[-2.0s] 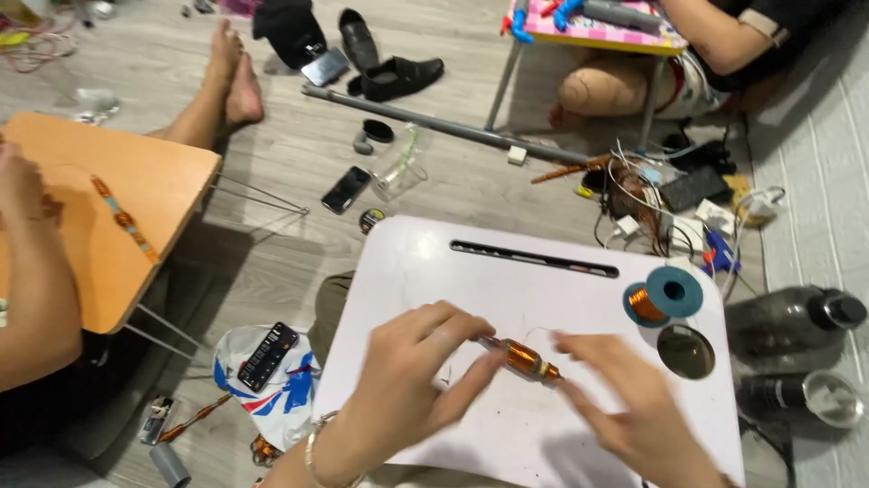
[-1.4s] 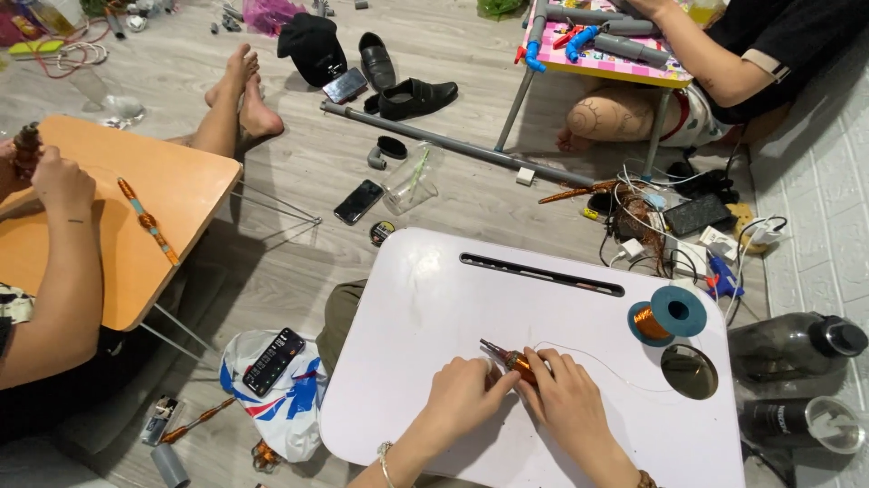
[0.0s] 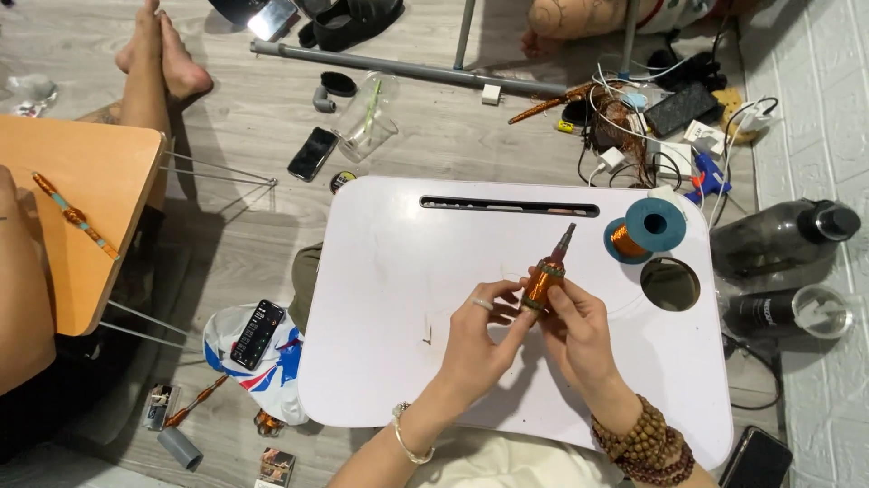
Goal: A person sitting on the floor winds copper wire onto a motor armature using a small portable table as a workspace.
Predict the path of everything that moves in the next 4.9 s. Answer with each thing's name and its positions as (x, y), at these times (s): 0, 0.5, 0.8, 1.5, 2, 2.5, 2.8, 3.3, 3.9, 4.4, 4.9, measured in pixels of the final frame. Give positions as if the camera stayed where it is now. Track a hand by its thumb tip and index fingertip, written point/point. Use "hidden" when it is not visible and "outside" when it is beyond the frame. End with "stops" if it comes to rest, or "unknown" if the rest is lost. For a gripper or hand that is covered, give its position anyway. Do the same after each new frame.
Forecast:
copper-wound motor armature: (542, 283) (551, 282) (549, 280) (520, 264) (518, 276) (520, 295) (517, 306) (515, 309) (515, 308) (509, 309) (513, 299)
left hand: (532, 314)/(524, 283) (540, 314)/(541, 282) (539, 313)/(539, 279) (511, 275)/(514, 263) (505, 277)/(519, 273) (506, 293)/(518, 297) (512, 298)/(515, 319) (511, 294)/(503, 329) (509, 300)/(516, 318) (514, 322)/(518, 313) (514, 319)/(507, 304)
right hand: (553, 294)/(534, 272) (552, 299)/(537, 281) (552, 292)/(539, 279) (524, 285)/(529, 267) (527, 300)/(523, 297) (528, 312)/(523, 310) (524, 311)/(519, 310) (525, 307)/(520, 305) (521, 308)/(517, 302) (523, 307)/(518, 301) (527, 304)/(524, 296)

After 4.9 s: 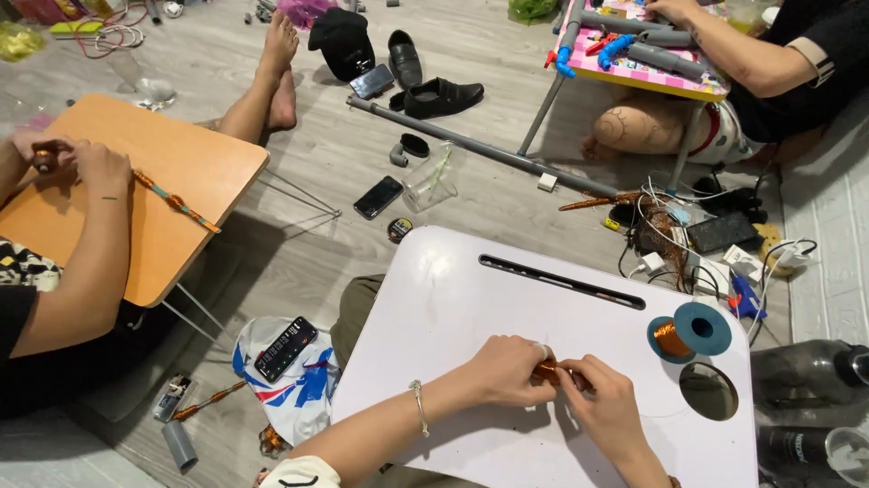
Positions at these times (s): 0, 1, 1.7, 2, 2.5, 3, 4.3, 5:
thin copper wire strand: (657, 416) (655, 408) (653, 402) (651, 403) (654, 402) (654, 403) (645, 399) (644, 402)
left hand: (548, 389)/(540, 374) (542, 366)/(553, 355) (542, 369)/(557, 350) (542, 373)/(553, 355) (541, 375)/(545, 360) (540, 370)/(546, 362) (537, 376)/(545, 355) (534, 380)/(542, 361)

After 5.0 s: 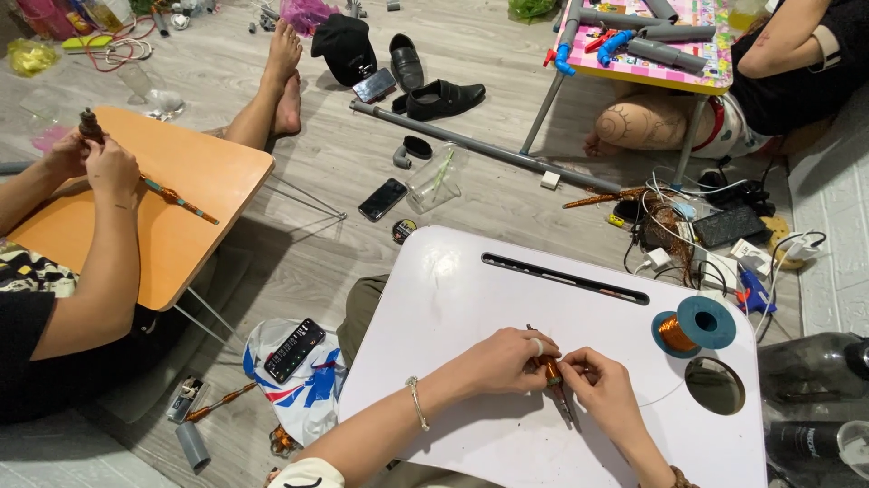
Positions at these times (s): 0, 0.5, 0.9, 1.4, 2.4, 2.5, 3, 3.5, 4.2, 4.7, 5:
copper-wound motor armature: (550, 370) (551, 369) (546, 367) (542, 376) (543, 355) (543, 355) (553, 347) (552, 341) (550, 347) stops
thin copper wire strand: (654, 401) (659, 400) (651, 391) (649, 398) (643, 400) (642, 400) (641, 390) (642, 370) (636, 373) stops
left hand: (543, 378)/(550, 360) (541, 375)/(560, 362) (534, 370)/(550, 355) (547, 384)/(547, 368) (548, 366)/(541, 345) (549, 366)/(542, 341) (545, 352)/(553, 335) (544, 339)/(558, 329) (532, 353)/(556, 329) stops

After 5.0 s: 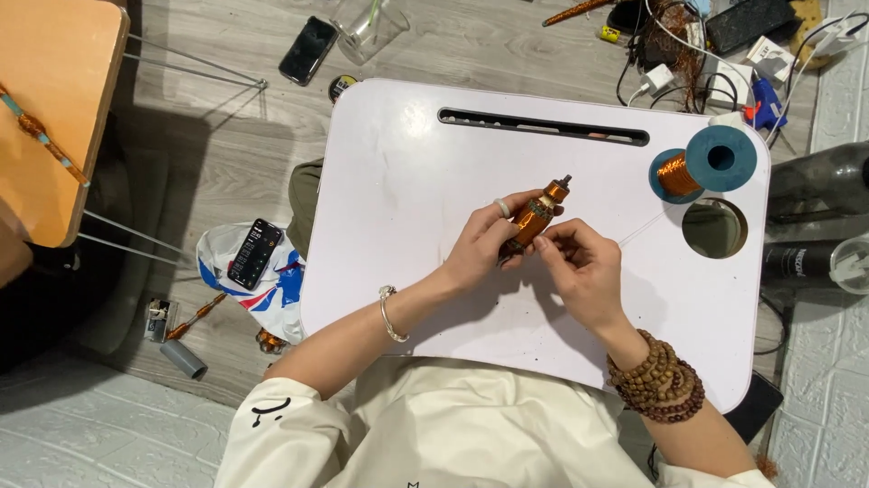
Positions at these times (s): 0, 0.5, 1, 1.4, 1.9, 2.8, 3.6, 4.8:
left hand: (512, 229)/(542, 193) (522, 220)/(543, 199) (524, 207)/(539, 184) (521, 206)/(541, 186) (530, 220)/(538, 198) (523, 217)/(539, 198) (514, 228)/(537, 195) (523, 213)/(534, 193)

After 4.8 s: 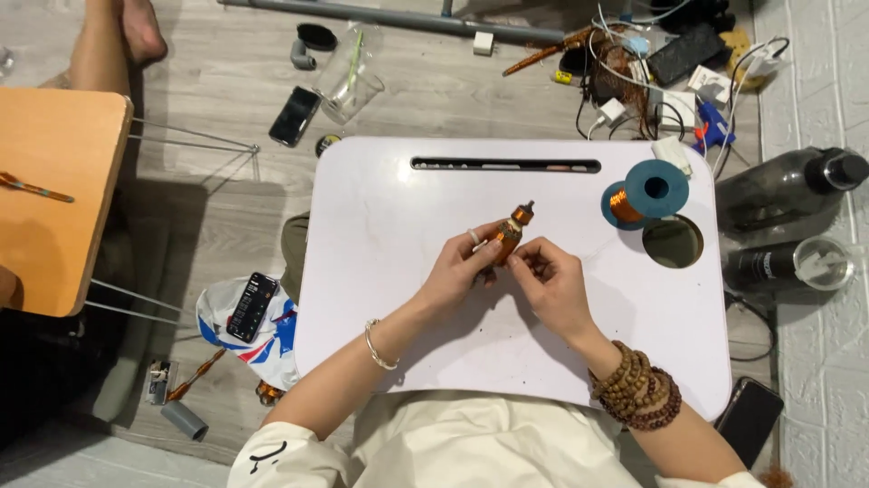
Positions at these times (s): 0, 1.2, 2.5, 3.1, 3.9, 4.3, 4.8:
left hand: (499, 247)/(511, 229) (484, 257)/(504, 229) (491, 243)/(504, 229) (484, 242)/(508, 239) (490, 256)/(511, 234) (490, 262)/(513, 234) (487, 277)/(511, 232)

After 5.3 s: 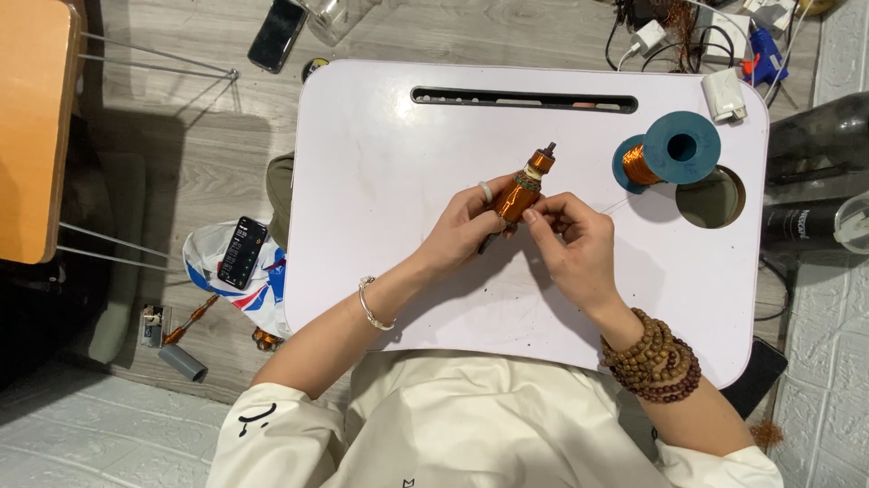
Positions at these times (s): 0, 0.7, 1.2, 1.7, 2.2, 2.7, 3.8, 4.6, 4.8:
copper-wound motor armature: (519, 197) (518, 194) (516, 188) (517, 192) (519, 190) (520, 189) (518, 182) (525, 175) (525, 175)
left hand: (501, 229)/(527, 177) (514, 210)/(529, 180) (513, 201)/(524, 172) (503, 197)/(521, 171) (504, 196)/(522, 171) (513, 194)/(527, 169) (518, 194)/(525, 166) (520, 185)/(530, 155) (510, 176)/(525, 153)
right hand: (529, 213)/(529, 219) (528, 211)/(526, 217) (528, 213)/(526, 219) (528, 210)/(527, 216) (527, 208)/(527, 216) (528, 205)/(526, 213) (524, 202)/(520, 208) (524, 196)/(520, 203) (529, 197)/(525, 205)

